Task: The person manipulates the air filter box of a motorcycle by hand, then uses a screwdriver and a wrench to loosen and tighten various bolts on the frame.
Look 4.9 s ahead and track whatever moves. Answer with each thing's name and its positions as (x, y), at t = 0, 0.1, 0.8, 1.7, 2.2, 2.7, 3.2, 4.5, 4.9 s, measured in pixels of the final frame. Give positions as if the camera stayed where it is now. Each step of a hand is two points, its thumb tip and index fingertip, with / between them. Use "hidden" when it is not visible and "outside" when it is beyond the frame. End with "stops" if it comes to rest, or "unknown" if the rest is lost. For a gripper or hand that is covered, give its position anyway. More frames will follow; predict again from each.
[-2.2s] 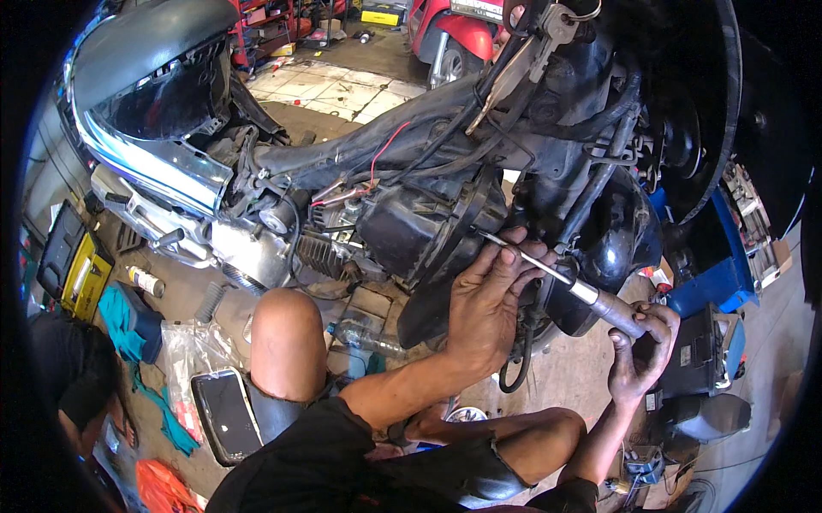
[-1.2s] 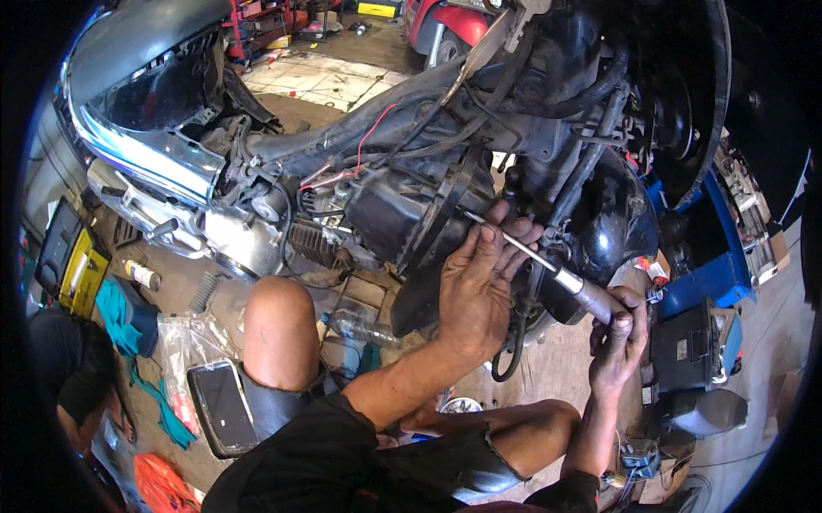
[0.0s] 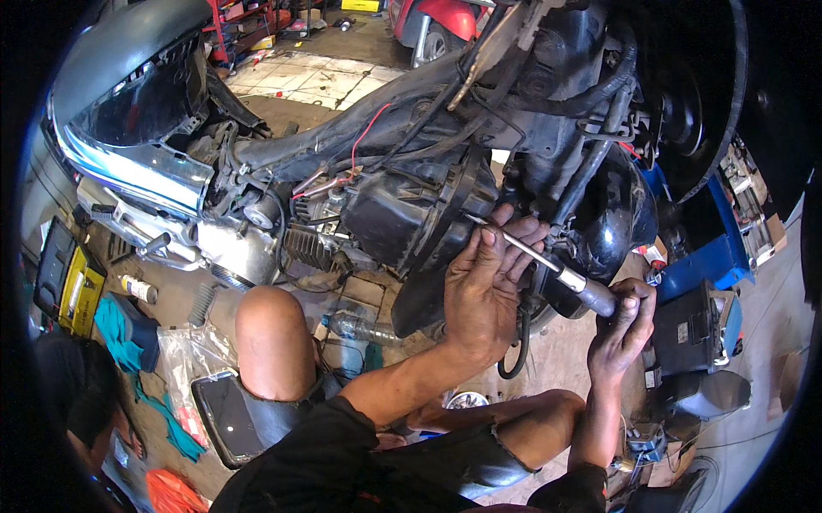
left hand: (488, 234)/(506, 207) (487, 233)/(505, 207) (488, 235)/(504, 217) (475, 239)/(494, 208) (491, 244)/(503, 203) (490, 247)/(498, 214) (506, 244)/(526, 217) (501, 242)/(532, 218) (503, 238)/(533, 220)
right hand: (631, 296)/(621, 287) (629, 301)/(622, 290) (583, 320)/(625, 291) (606, 310)/(617, 276) (601, 309)/(619, 286) (594, 316)/(614, 292) (602, 314)/(632, 298) (633, 308)/(628, 293) (600, 307)/(627, 288)

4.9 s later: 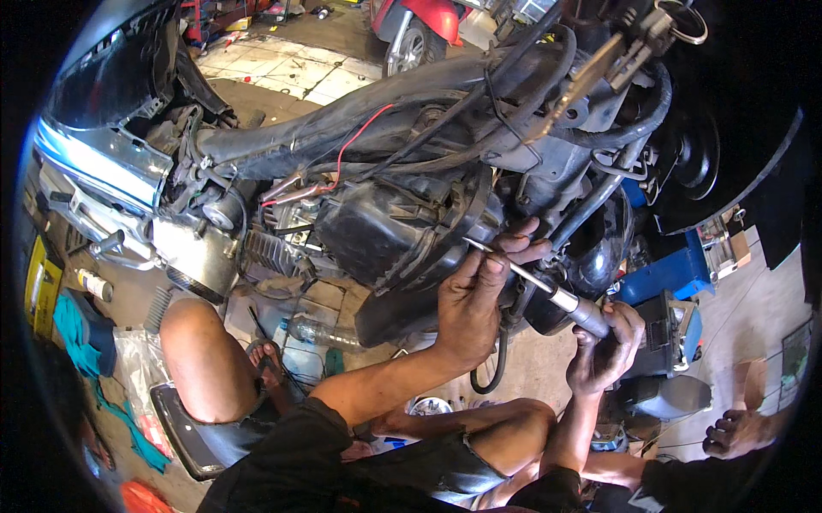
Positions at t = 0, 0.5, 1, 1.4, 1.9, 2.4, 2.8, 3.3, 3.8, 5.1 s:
long screwdriver with dark handle: (564, 299) (565, 296) (559, 296) (552, 300) (551, 297) (557, 301) (561, 300) (560, 299) (555, 302) (372, 377)
left hand: (494, 259)/(523, 239) (487, 253)/(518, 232) (482, 248)/(506, 226) (471, 248)/(502, 223) (466, 250)/(490, 225) (473, 260)/(496, 229) (474, 260)/(495, 231) (473, 261)/(496, 224) (469, 259)/(488, 220) (358, 310)/(389, 300)
right hand: (582, 327)/(608, 308) (577, 326)/(614, 314) (577, 327)/(606, 308) (589, 325)/(591, 307) (593, 324)/(597, 302) (582, 331)/(592, 308) (564, 335)/(601, 312) (569, 332)/(604, 306) (564, 334)/(592, 307) (464, 442)/(468, 439)

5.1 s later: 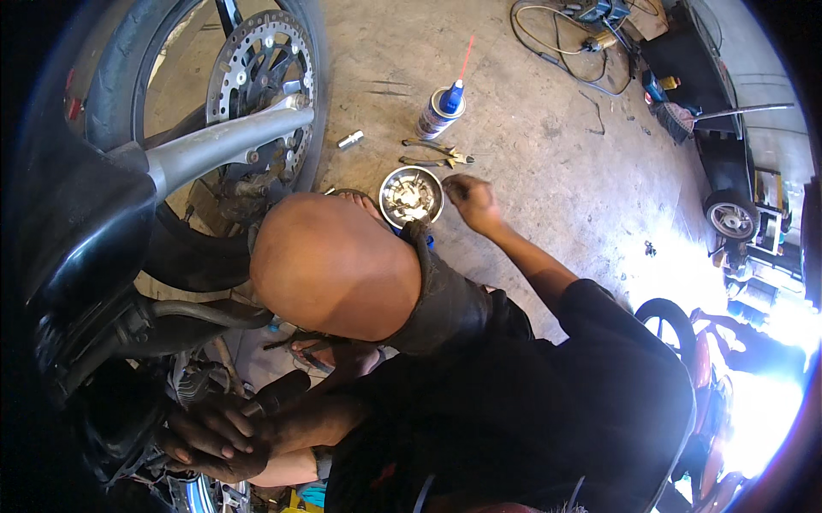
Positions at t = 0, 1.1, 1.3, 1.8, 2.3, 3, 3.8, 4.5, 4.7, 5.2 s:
long screwdriver with dark handle: (252, 407) (215, 375) (218, 367) (204, 347) (206, 336) (202, 372) (246, 383) (275, 352) stops
motorcycle front wheel assembly with glossy black fender: (77, 224) (77, 224) (77, 224) (77, 224) (158, 42) (217, 64) (161, 218) stops
small silver screw: hidden hidden hidden hidden hidden hidden (332, 367) (260, 335) (258, 335) (261, 329)
left hand: (182, 458)/(167, 429) (206, 404)/(215, 358) (195, 374)/(223, 354) (209, 347)/(227, 343) (207, 332)/(222, 328) (194, 359)/(195, 363) (186, 385)/(185, 386) (279, 359)/(275, 346) (283, 358)/(264, 349) (283, 355)/(257, 351)
right hand: (454, 188)/(454, 180) (414, 186)/(413, 183) (422, 170)/(422, 166) outside outside (509, 6)/outside (325, 367)/(314, 358) (263, 343)/(263, 334) (262, 344)/(260, 335) (267, 343)/(266, 332)

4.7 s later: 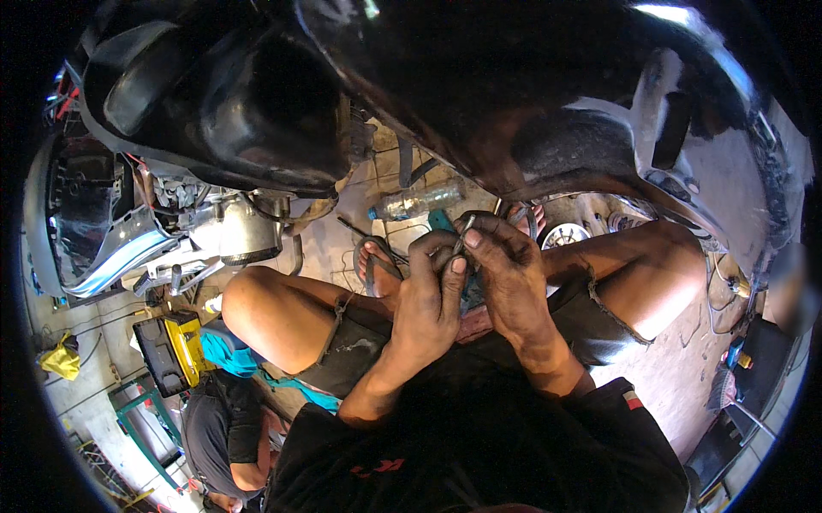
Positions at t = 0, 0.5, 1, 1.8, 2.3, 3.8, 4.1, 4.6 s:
long screwdriver with dark handle: (457, 249) (460, 246) (487, 278) (528, 222) (552, 232) (613, 218) (660, 224) (655, 215)
small silver screw: (469, 224) (471, 222) (363, 179) (373, 157) hidden hidden hidden hidden
left hand: (460, 261)/(446, 236) (462, 259)/(442, 231) (397, 214)/(384, 187) (381, 172)/(394, 160) (367, 166)/(371, 148) (372, 163)/(380, 138) (380, 156)/(389, 135) (372, 165)/(377, 133)
right hand: (471, 234)/(463, 225) (469, 237)/(464, 228) (491, 307)/(506, 263) (557, 237)/(575, 218) (588, 238)/(603, 227) (615, 246)/(634, 228) (663, 243)/(672, 218) (668, 237)/(664, 203)

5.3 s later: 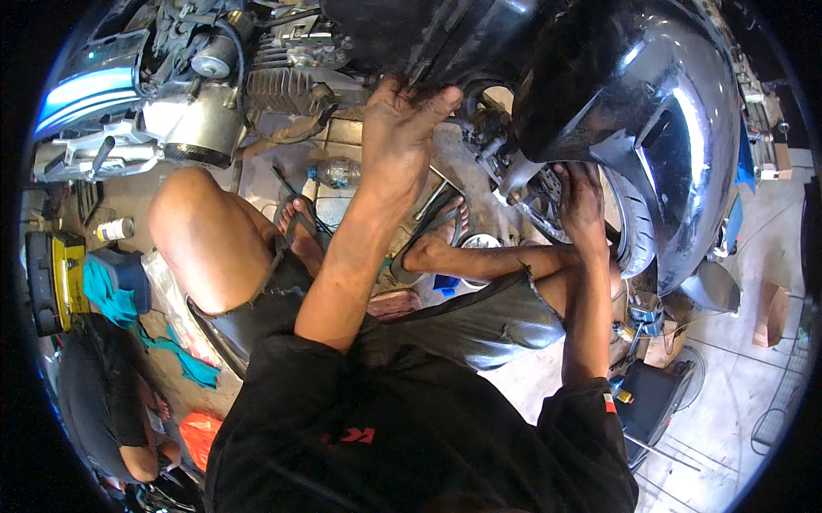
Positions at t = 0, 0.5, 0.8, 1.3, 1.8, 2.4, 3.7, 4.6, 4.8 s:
long screwdriver with dark handle: (563, 167) (568, 173) (572, 177) (571, 232) (471, 189) (457, 118) (474, 105) (458, 109) (467, 118)
left hand: (453, 86)/(439, 63) (448, 96)/(451, 76) (450, 86)/(450, 69) (370, 73)/(414, 59) (346, 44)/(409, 35) (459, 51)/outside (382, 85)/(386, 73) (393, 88)/(404, 82) (398, 88)/(407, 80)
right hand: (564, 175)/(563, 164) (557, 168)/(557, 155) (564, 169)/(566, 157) (557, 240)/(561, 233) (435, 168)/(438, 148) (440, 92)/(443, 86) (437, 85)/(444, 81) (428, 89)/(439, 85) (427, 92)/(432, 84)

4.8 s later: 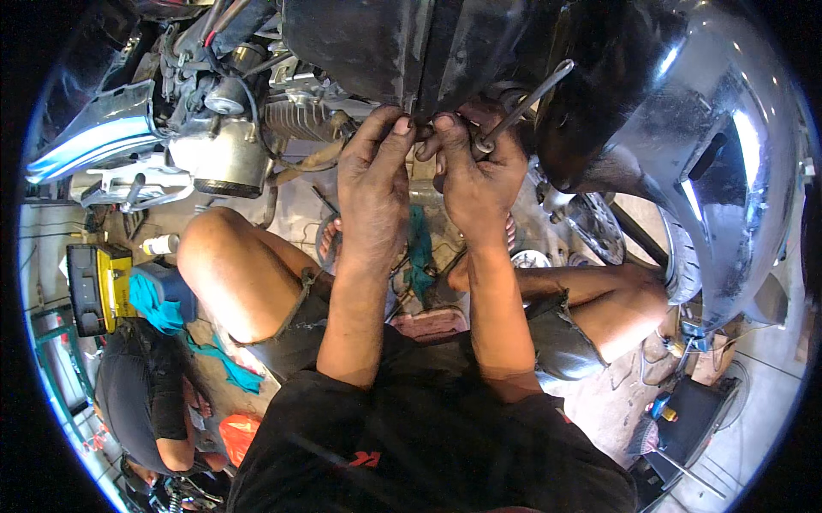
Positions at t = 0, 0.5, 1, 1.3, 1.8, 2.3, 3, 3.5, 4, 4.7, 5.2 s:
long screwdriver with dark handle: (484, 145) (474, 149) (485, 143) (482, 140) (485, 137) (616, 321) (752, 298) (763, 187) (675, 215) hidden hidden
motorcycle front wheel assembly with glossy black fender: (681, 122) (681, 122) (681, 122) (681, 122) (681, 122) (681, 122) (693, 98) (680, 77) (700, 92) stops
left hand: (402, 122)/(413, 109) (395, 133)/(406, 115) (399, 135)/(411, 118) (398, 135)/(411, 117) (408, 132)/(417, 118) (457, 126)/(453, 110) (437, 119)/(451, 99) (431, 103)/(441, 90) (427, 109)/(429, 92) (436, 110)/(432, 87) (537, 145)/(539, 128)
right hand: (436, 120)/(443, 110) (428, 129)/(433, 116) (443, 122)/(442, 115) (438, 123)/(445, 110) (439, 126)/(448, 115) (601, 264)/(622, 242) (727, 254)/(757, 252) (741, 164)/(761, 152) (653, 214)/(658, 195) (651, 185)/(640, 166) (621, 181)/(611, 154)

